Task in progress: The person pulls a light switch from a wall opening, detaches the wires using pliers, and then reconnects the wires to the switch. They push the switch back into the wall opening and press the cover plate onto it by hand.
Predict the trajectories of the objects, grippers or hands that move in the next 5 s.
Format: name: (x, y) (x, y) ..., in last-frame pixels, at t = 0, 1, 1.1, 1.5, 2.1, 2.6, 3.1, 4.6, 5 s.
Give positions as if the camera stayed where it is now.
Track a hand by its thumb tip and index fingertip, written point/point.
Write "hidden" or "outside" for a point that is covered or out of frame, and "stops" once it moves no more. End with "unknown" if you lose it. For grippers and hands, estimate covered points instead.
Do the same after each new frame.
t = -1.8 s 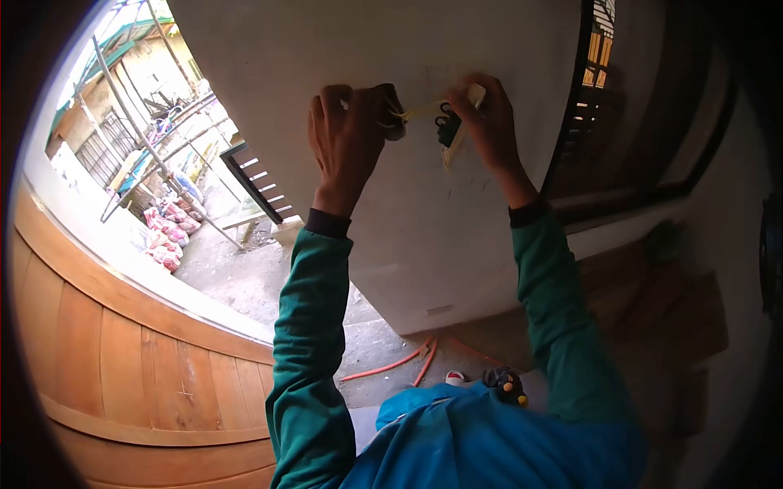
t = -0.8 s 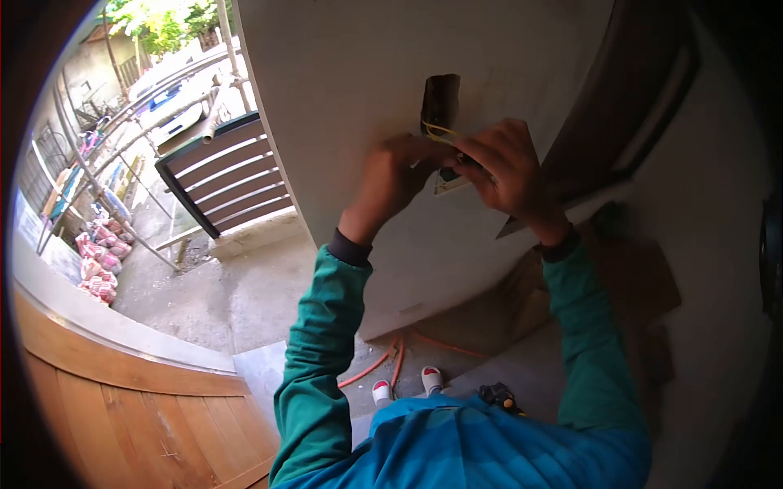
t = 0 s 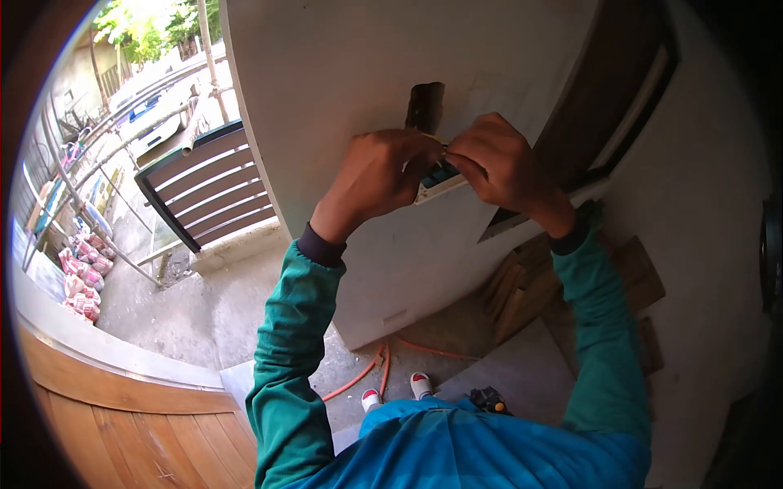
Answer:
white light switch with dark back: (440, 180) (449, 163) (449, 163) (444, 175) (455, 172) (379, 162) (362, 122) (324, 177) (368, 170)
yellow wire with black tape: hidden hidden hidden hidden hidden hidden hidden (396, 181) (425, 156)
left hand: (426, 155)/(433, 149) (435, 166)/(440, 164) (428, 172)/(431, 171) (410, 170)/(417, 169) (362, 195)/(352, 174) (411, 195)/(328, 143) (375, 129)/(286, 94) (292, 165)/(304, 169) (373, 171)/(285, 151)
right hand: (455, 163)/(456, 153) (465, 168)/(469, 169) (467, 169)/(472, 172) (467, 176)/(473, 159) (436, 198)/(472, 135) (426, 199)/(422, 156) (335, 179)/(347, 137) (397, 171)/(405, 154) (425, 169)/(429, 153)

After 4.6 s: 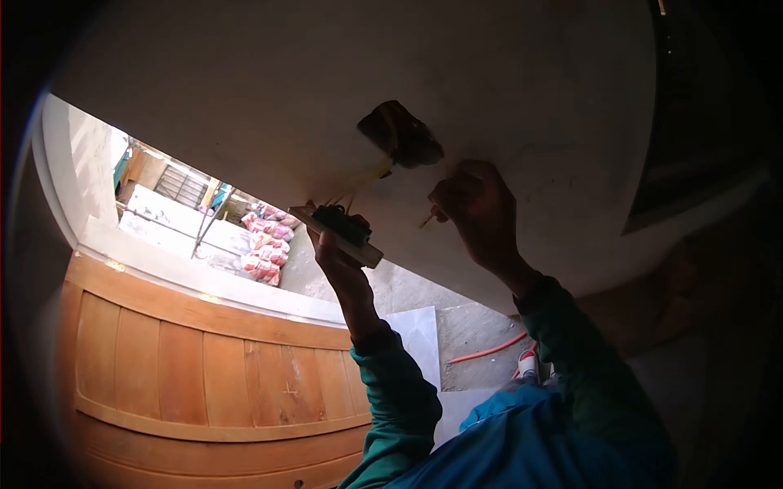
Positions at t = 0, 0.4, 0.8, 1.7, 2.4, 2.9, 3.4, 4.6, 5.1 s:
white light switch with dark back: (339, 230) (358, 229) (362, 239) (397, 226) (397, 226) hidden hidden hidden hidden
yellow wire with black tape: (436, 208) (461, 175) (458, 156) (438, 173) (440, 171) (428, 171) (422, 175) (422, 176) (416, 180)
left hand: (315, 222)/(342, 211) (370, 224)/(312, 208) (400, 224)/(338, 199) (468, 193)/(473, 182) (479, 207)/(485, 187) (458, 204)/(462, 186) (445, 202)/(456, 188) (442, 211)/(454, 200) (434, 209)/(444, 199)
right hand: (434, 197)/(451, 169) (460, 195)/(470, 169) (448, 200)/(452, 191) (505, 184)/(500, 166) (553, 174)/(564, 170) (508, 164)/(501, 158) (494, 167)/(500, 147) (472, 186)/(487, 180) (478, 190)/(495, 177)

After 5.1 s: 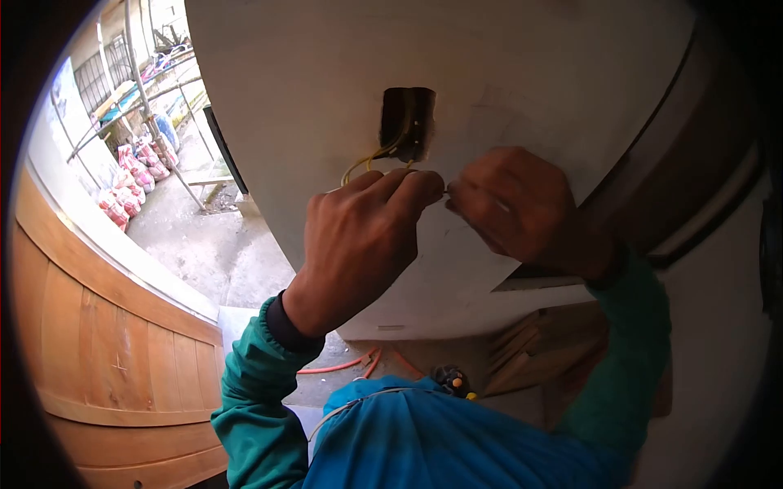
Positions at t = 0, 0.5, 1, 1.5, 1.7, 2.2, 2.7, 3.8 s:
white light switch with dark back: hidden (341, 204) (341, 204) (289, 203) (288, 201) (319, 183) (288, 201) (302, 216)
yellow wire with black tape: (410, 164) (388, 173) (412, 174) (411, 181) (381, 183) (431, 166) (397, 176) (363, 182)
left hand: (405, 197)/(427, 192) (356, 220)/(378, 204) (371, 207)/(294, 189) (252, 186)/(271, 170) (261, 184)/(276, 179) (335, 157)/(258, 128) (283, 175)/(260, 158) (277, 199)/(288, 177)
right hand: (473, 196)/(481, 192) (390, 182)/(380, 203) (392, 198)/(393, 203) (401, 202)/(412, 176) (373, 214)/(377, 186) (439, 162)/(421, 143) (395, 178)/(380, 185) (343, 210)/(345, 175)

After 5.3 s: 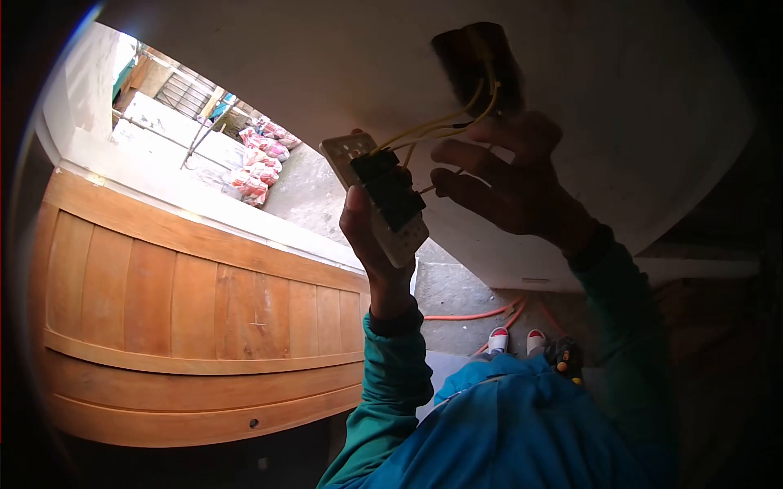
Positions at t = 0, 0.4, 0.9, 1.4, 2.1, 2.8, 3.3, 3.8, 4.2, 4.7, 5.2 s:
white light switch with dark back: (380, 194) (383, 198) (385, 200) (379, 202) (383, 198) (391, 202) (466, 201) (419, 190) (409, 187) stops
yellow and black pliers: hidden hidden hidden hidden hidden hidden hidden hidden hidden (583, 402) (609, 323)
yellow wire with black tape: (471, 159) (490, 135) (488, 138) (494, 132) (491, 125) (484, 124) (447, 143) stops
left hand: (335, 193)/(375, 154) (349, 182)/(381, 150) (366, 189)/(385, 152) (339, 202)/(374, 160) (351, 199)/(365, 154) (352, 204)/(382, 153) (380, 171)/(396, 160) (328, 188)/(367, 163) (558, 347)/(565, 336) (582, 386)/(592, 379) (601, 333)/(607, 329)
right hand: (443, 190)/(446, 175) (458, 197)/(448, 192) (442, 199)/(439, 192) (449, 190)/(446, 185) (444, 198)/(442, 196) (443, 198)/(439, 198) (604, 287)/(609, 285) (565, 402)/(563, 398) (558, 399)/(569, 387) (580, 411)/(583, 410) (599, 350)/(613, 334)

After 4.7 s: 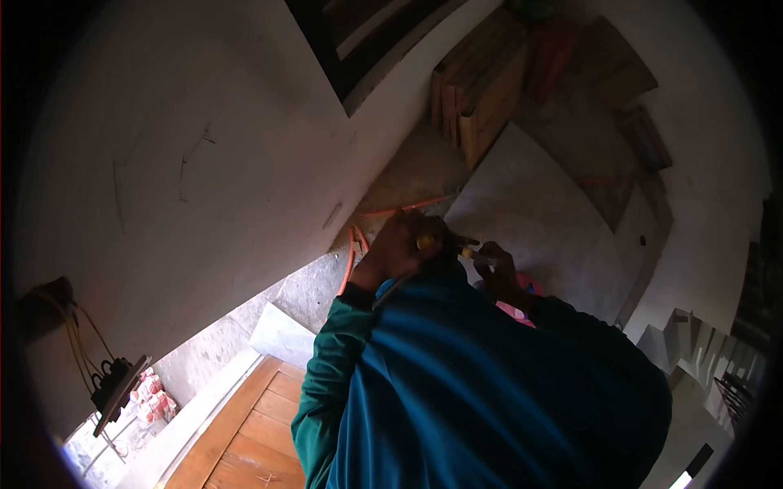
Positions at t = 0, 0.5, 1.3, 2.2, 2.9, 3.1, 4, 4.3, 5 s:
white light switch with dark back: (117, 389) (117, 389) (117, 389) (117, 389) (117, 389) (117, 389) (132, 377) (112, 387) (137, 379)
yellow and black pliers: (465, 248) (361, 213) (348, 217) (495, 183) (509, 182) (473, 169) (286, 278) (284, 272) (202, 305)
yellow wire with black tape: (95, 331) (95, 331) (95, 331) (95, 331) (95, 331) (95, 331) (95, 331) (95, 331) (107, 311)
left hand: (440, 251)/(441, 234) (366, 228)/(379, 209) (337, 284)/(333, 274) (380, 77)/(380, 74) (406, 156)/(401, 129) (358, 213)/(341, 198) (115, 376)/(112, 367) (107, 370)/(99, 385) (128, 409)/(102, 364)
right hand: (473, 256)/(475, 251) (383, 243)/(378, 214) (373, 255)/(362, 242) (485, 208)/(488, 203) (493, 208)/(496, 201) (466, 201)/(466, 191) (324, 302)/(288, 284) (317, 292)/(290, 283) (254, 327)/(210, 310)

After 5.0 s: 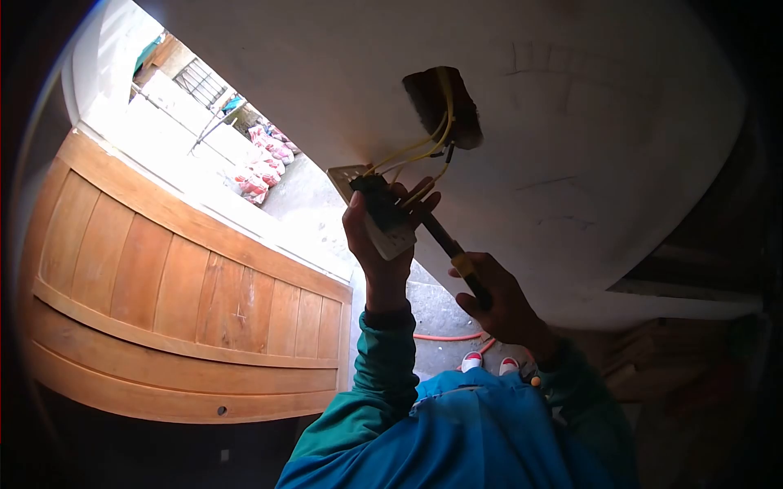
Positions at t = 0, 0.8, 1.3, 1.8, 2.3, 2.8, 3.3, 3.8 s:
white light switch with dark back: (376, 209) (376, 213) (378, 213) (390, 202) (380, 208) (381, 210) (382, 213) (371, 213)
yellow and black pliers: (455, 254) (461, 248) (465, 252) (473, 247) (468, 256) (466, 253) (466, 257) (476, 243)
yellow wire with black tape: (437, 175) (439, 177) (438, 176) (433, 180) (433, 181) (436, 182) (434, 183) (423, 184)
left hand: (341, 202)/(377, 169) (344, 207)/(384, 179) (350, 206)/(377, 173) (363, 188)/(385, 180) (347, 196)/(388, 184) (346, 199)/(395, 177) (340, 209)/(397, 179) (348, 208)/(353, 177)
right hand: (454, 303)/(456, 264) (463, 292)/(464, 251) (471, 290)/(465, 262) (479, 290)/(471, 274) (474, 295)/(470, 266) (471, 299)/(471, 262) (493, 303)/(479, 257) (484, 288)/(473, 247)

